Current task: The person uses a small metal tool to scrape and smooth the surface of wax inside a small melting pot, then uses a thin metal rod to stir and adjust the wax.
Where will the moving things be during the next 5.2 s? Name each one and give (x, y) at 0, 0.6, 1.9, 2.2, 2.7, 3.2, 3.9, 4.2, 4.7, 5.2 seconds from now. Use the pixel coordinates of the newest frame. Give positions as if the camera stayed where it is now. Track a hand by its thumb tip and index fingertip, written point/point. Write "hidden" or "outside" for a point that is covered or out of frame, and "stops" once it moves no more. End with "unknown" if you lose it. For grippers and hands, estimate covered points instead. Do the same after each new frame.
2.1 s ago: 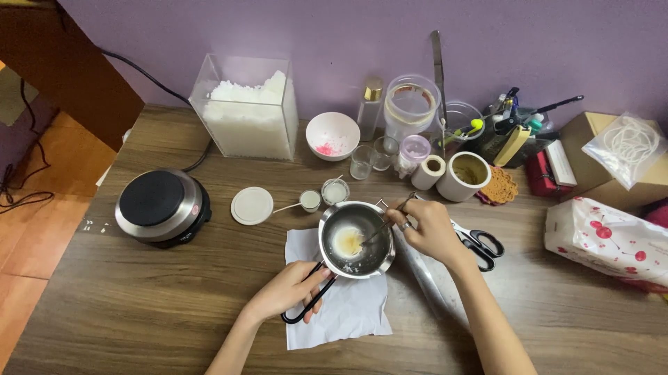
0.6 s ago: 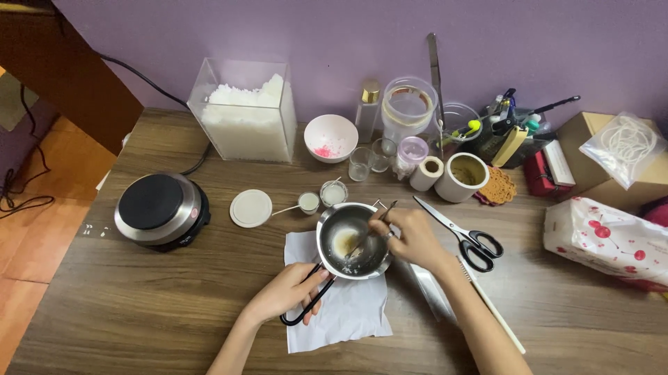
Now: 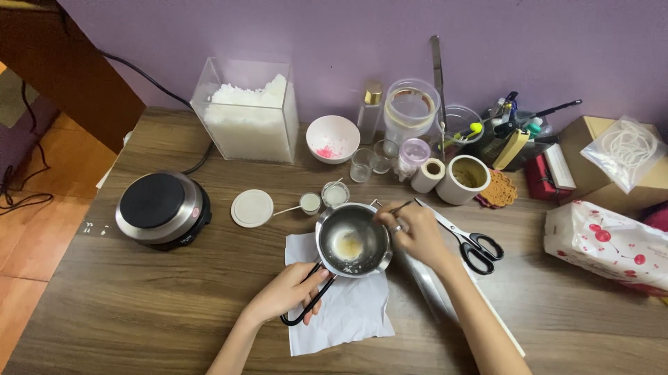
thin metal stirring rod: (387, 217) (387, 216) (391, 224) (388, 220) (387, 219) (379, 222) (381, 222) (387, 220) (411, 201) (396, 190)
left hand: (330, 271)/(319, 287) (331, 273)/(320, 290) (332, 274)/(320, 291) (332, 274)/(320, 292) (331, 274)/(321, 290) (328, 268)/(320, 284) (328, 268)/(317, 285) (320, 268)/(313, 287) (305, 221)/(304, 223) (332, 209)/(335, 209)
right hand: (381, 218)/(375, 223) (383, 215)/(375, 223) (386, 224)/(383, 232) (387, 221)/(383, 229) (380, 223)/(374, 229) (375, 225)/(368, 223) (377, 227)/(369, 225) (384, 220)/(382, 222) (424, 183)/(412, 194) (425, 172)/(411, 183)

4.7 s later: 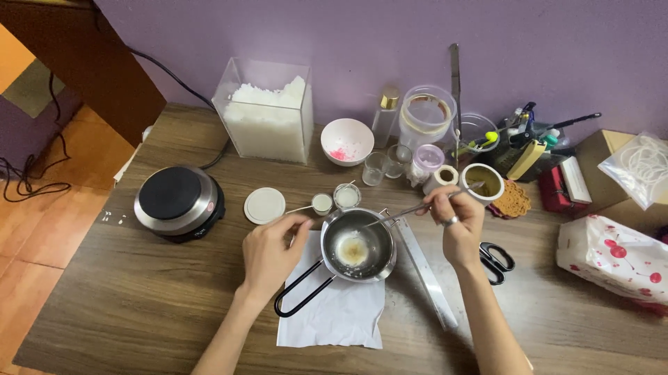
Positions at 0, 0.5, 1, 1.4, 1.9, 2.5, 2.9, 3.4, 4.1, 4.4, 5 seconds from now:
thin metal stirring rod: (423, 206) (409, 194) (410, 201) (430, 241) (420, 210) (433, 193) (425, 220) (391, 222) (382, 221) (383, 222) (377, 221)
left hand: (317, 220)/(316, 223) (344, 210)/(347, 210) (349, 205)/(351, 201) (351, 206)/(353, 200) (356, 208)/(361, 203) (360, 218)/(365, 212) (364, 218)/(363, 214) (348, 231)/(345, 235) (338, 235)/(338, 239) (335, 232)/(337, 239) (336, 232)/(332, 238)
right hand: (436, 188)/(424, 199) (439, 178)/(424, 188) (439, 196)/(423, 206) (417, 242)/(409, 237) (466, 199)/(444, 203) (462, 178)/(444, 185) (434, 220)/(425, 217) (386, 211)/(392, 217) (381, 211)/(380, 212) (381, 211)/(380, 212) (375, 215)/(374, 220)

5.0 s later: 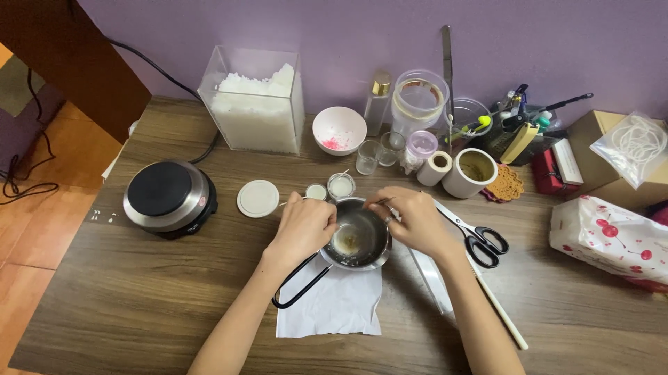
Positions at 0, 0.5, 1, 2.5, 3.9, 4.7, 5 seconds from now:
thin metal stirring rod: (372, 210) (368, 212) (366, 214) (365, 221) (383, 211) (389, 214) (374, 211)
left hand: (331, 223)/(327, 229) (319, 222)/(306, 228) (319, 220)/(307, 231) (322, 220)/(312, 223) (322, 223)/(310, 226) (323, 225)/(308, 233) (325, 218)/(312, 221)
right hand: (369, 205)/(369, 210) (362, 212)/(361, 212) (360, 210)/(356, 210) (355, 221)/(354, 225) (379, 214)/(381, 213) (379, 214)/(381, 213) (370, 213)/(367, 213)

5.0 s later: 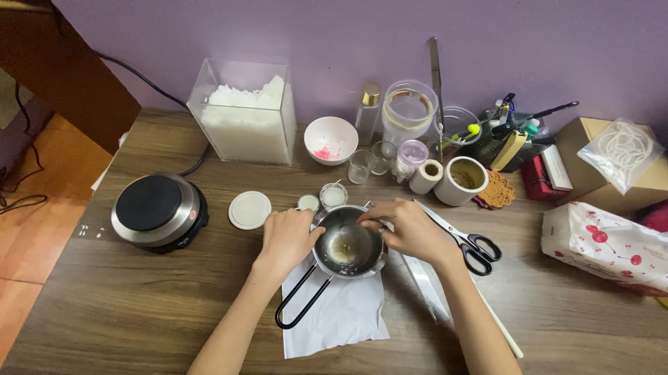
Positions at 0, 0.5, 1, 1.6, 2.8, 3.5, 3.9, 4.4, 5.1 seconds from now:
thin metal stirring rod: (367, 221) (377, 221) (378, 224) (382, 225) (375, 231) (370, 231) (370, 226) (389, 216) (416, 206)
left hand: (318, 229)/(306, 232) (317, 231)/(306, 231) (317, 230)/(305, 233) (317, 230)/(306, 236) (317, 231)/(304, 238) (301, 211)/(293, 215) (304, 220)/(305, 191) (316, 210)/(320, 194) (346, 213)/(345, 210)
right hand: (363, 224)/(360, 224) (372, 225)/(372, 225) (374, 227)/(375, 225) (375, 227)/(376, 224) (372, 227)/(378, 234) (362, 229)/(369, 235) (361, 226)/(368, 230) (382, 205)/(381, 222) (428, 202)/(413, 211)

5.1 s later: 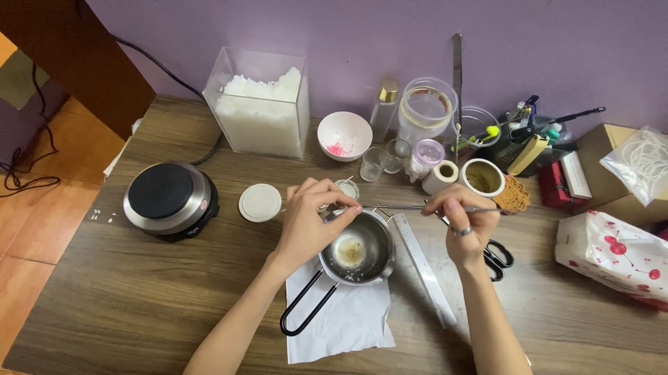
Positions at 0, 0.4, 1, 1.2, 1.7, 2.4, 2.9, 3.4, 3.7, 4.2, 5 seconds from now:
steel melting pot with black handle: (356, 247) (356, 247) (356, 247) (356, 247) (356, 247) (356, 247) (356, 247) (348, 227) (364, 215) (343, 226) (309, 231)
thin metal stirring rod: (430, 208) (428, 248) (434, 188) (421, 196) (431, 200) (405, 227) (439, 205) (435, 212) (486, 230) (498, 236) (393, 310)
left hand: (358, 212)/(357, 208) (362, 205)/(363, 201) (350, 227)/(352, 224) (352, 237)/(349, 238) (365, 223)/(368, 218) (354, 239)/(354, 241) (363, 247)/(351, 246) (335, 263)/(315, 247) (339, 255)/(326, 243) (321, 274)/(306, 264) (276, 279)/(271, 273)
right hand: (443, 205)/(427, 213) (419, 267)/(410, 257) (439, 172)/(425, 188) (436, 173)/(423, 190) (443, 186)/(427, 201) (400, 212)/(398, 229) (437, 193)/(428, 207) (435, 197)/(421, 211) (507, 220)/(476, 224) (488, 230)/(467, 248) (362, 325)/(350, 309)

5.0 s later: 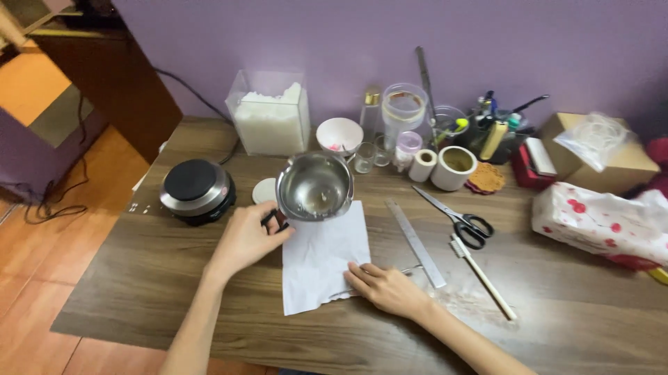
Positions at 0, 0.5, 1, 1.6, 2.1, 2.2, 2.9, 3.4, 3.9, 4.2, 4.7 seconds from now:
steel melting pot with black handle: (314, 187) (257, 176) (255, 189) (260, 184) (260, 175) stops
thin metal stirring rod: (391, 273) (409, 226) (394, 175) (348, 187) (338, 184) (338, 183) (387, 176) (399, 177) (492, 146) (470, 149) (483, 165)
small glass candle with long wick: (323, 176) (323, 176) (323, 176) (323, 176) (323, 183) (323, 182) (359, 170) (365, 163) (372, 181) stops
left hand: (289, 229)/(285, 224) (244, 220)/(233, 214) (250, 225)/(237, 224) (258, 217)/(242, 215) (262, 205)/(229, 206) (265, 204)/(227, 194) (369, 203)/(354, 168) (377, 198)/(363, 178) (384, 219)/(368, 190) stops
right hand: (364, 288)/(353, 273) (373, 218)/(379, 216) (395, 165)/(385, 141) (319, 198)/(343, 191) (319, 197)/(334, 187) (318, 196)/(335, 187) (351, 196)/(382, 177) (359, 199)/(383, 174) (489, 143)/(474, 129) (498, 139)/(448, 153) (483, 171)/(455, 182)

